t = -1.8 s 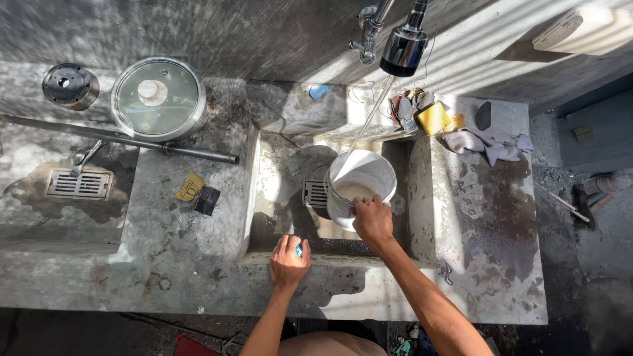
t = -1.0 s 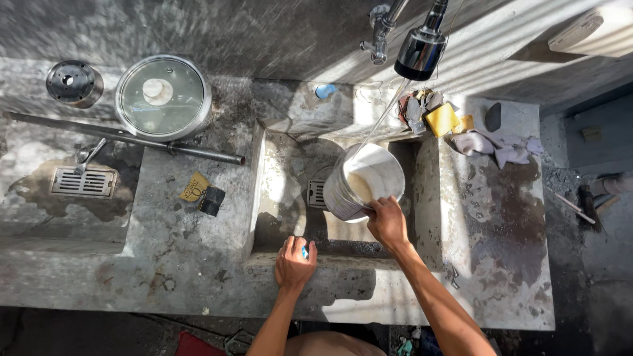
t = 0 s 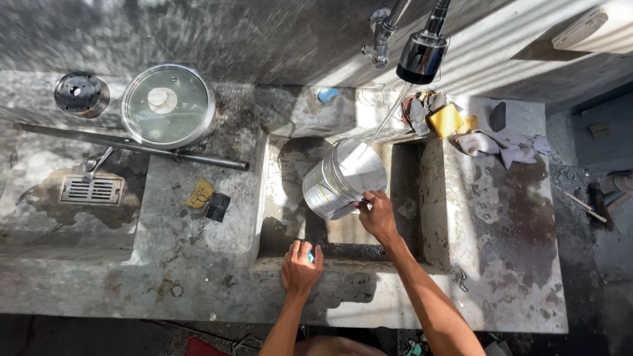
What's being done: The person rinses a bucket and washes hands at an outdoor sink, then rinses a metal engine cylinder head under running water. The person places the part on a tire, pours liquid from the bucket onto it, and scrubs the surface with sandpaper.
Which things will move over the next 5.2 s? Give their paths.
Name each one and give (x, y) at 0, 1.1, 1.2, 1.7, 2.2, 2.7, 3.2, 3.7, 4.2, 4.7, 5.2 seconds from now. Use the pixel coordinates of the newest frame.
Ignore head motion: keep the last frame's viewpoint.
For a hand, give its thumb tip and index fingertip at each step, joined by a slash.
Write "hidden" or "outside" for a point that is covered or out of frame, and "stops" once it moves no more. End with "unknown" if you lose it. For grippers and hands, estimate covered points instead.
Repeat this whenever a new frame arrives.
white plastic bucket: (344, 180) (312, 187) (314, 185) (361, 166) (372, 184) stops
blue soap wrapper: (311, 257) (317, 257) (318, 258) (316, 258) (367, 184) (384, 149) (388, 153) (389, 150) (380, 150) stops
left hand: (318, 245)/(310, 248) (322, 249)/(314, 253) (323, 249)/(315, 253) (321, 247)/(317, 250) (370, 160)/(371, 164) (374, 121)/(384, 128) (381, 127)/(388, 129) (383, 142)/(379, 137) (377, 145)/(370, 140) (368, 145)/(364, 147) (377, 154)/(371, 150)
right hand: (351, 201)/(351, 200) (339, 206)/(335, 202) (343, 206)/(337, 202) (356, 203)/(355, 197) (370, 175)/(368, 174) (390, 141)/(391, 149) (388, 144)/(388, 155) (393, 144)/(401, 149) (383, 149)/(388, 151) (370, 150)/(372, 151) (376, 154)/(382, 156)

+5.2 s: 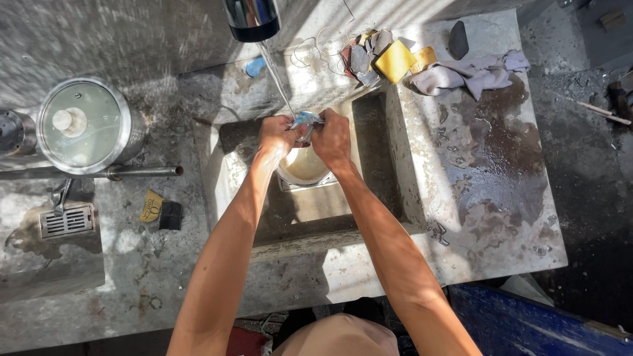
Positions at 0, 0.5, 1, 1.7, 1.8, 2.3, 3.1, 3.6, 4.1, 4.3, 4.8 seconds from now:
blue soap wrapper: (307, 121) (322, 120) (325, 123) (429, 123) stops
white soap bar: (304, 133) (309, 139) (302, 146) (310, 135) (313, 136) (325, 129) (312, 70) stops
left hand: (312, 119)/(308, 116) (314, 121)/(318, 117) (302, 121)/(313, 120) (307, 110)/(316, 112) (310, 112)/(318, 114) (293, 113)/(303, 121) (296, 128)/(302, 125) (308, 117)/(315, 114) (294, 167)/(285, 161) (311, 192)/(304, 196) (324, 178)/(321, 187)
right hand: (309, 121)/(317, 120) (324, 117)/(322, 117) (325, 109)/(321, 114) (367, 123)/(388, 109) (323, 137)/(333, 123) (312, 109)/(316, 123) (300, 111)/(287, 112) (313, 119)/(313, 136) (333, 154)/(338, 161) (330, 154)/(335, 159) (328, 158)/(334, 161)

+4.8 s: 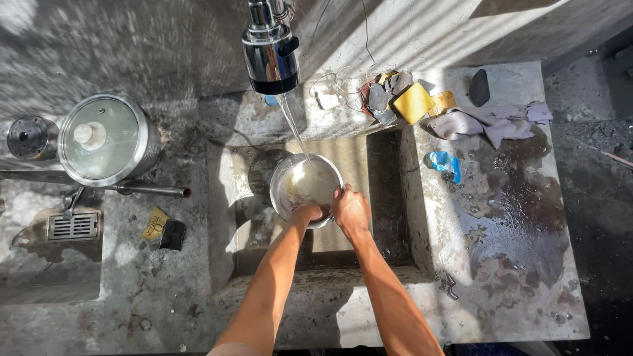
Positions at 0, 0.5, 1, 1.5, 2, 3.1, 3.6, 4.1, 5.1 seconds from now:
white plastic bucket: (307, 189) (308, 192) (305, 191) (305, 191) (303, 188) (306, 170) stops
left hand: (330, 207)/(327, 216) (328, 161)/(330, 166) (317, 144)/(319, 162) (273, 175)/(262, 165) (288, 192)/(275, 183) (290, 140)/(300, 133) (311, 101)/(322, 135) (291, 125)/(311, 121) (284, 111)/(311, 110)
right hand: (336, 188)/(342, 192) (334, 187)/(342, 198) (323, 154)/(321, 172) (283, 125)/(283, 146) (283, 128)/(287, 152) (293, 125)/(286, 127) (312, 122)/(313, 119) (297, 123)/(295, 139) (286, 142)/(278, 141)

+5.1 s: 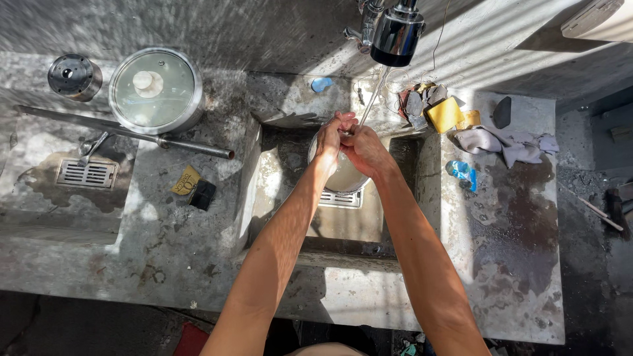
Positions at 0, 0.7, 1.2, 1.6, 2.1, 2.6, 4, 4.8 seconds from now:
left hand: (339, 101)/(360, 106) (347, 115)/(361, 114) (347, 116)/(356, 111) (348, 123)/(361, 118) (365, 97)/(365, 131) (358, 95)/(354, 132) (336, 112)/(354, 117) (346, 114)/(360, 117)
right hand: (336, 129)/(329, 127) (348, 115)/(338, 137) (350, 113)/(348, 140) (348, 125)/(350, 121) (398, 168)/(391, 169) (389, 177)/(394, 186) (337, 123)/(334, 144) (340, 116)/(336, 136)

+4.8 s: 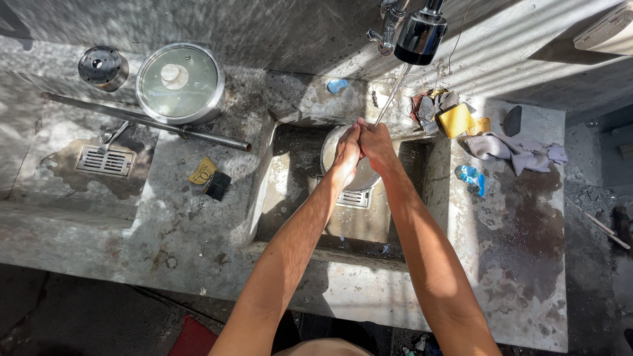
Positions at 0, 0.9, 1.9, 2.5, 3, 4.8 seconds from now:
white plastic bucket: (352, 160) (352, 160) (352, 160) (352, 160) (352, 160) (164, 241)
left hand: (359, 113)/(372, 117) (367, 115)/(369, 105) (361, 117)/(377, 117) (375, 138)/(391, 116) (328, 147)/(312, 143) (137, 278)/(133, 265)
right hand: (353, 115)/(348, 134) (365, 113)/(362, 117) (366, 118)/(366, 117) (377, 117)/(364, 115) (351, 106)/(349, 132) (356, 85)/(386, 72)

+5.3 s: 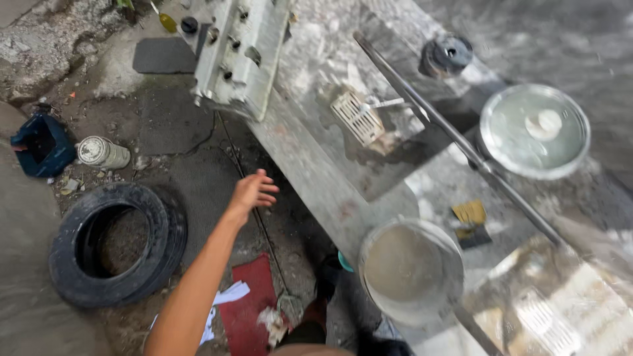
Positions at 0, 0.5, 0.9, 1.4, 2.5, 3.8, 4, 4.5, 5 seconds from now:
metal engine cylinder head cover: (242, 54) (234, 37) (238, 37) (248, 51) (263, 58) (265, 70) (264, 71) (268, 55) (433, 126)
left hand: (263, 166)/(273, 180) (227, 92)/(241, 106) (250, 107)/(259, 116) (282, 124)/(293, 131) outside outside/(275, 16) (276, 3)/(273, 22) outside/(270, 1) outside/(368, 14)

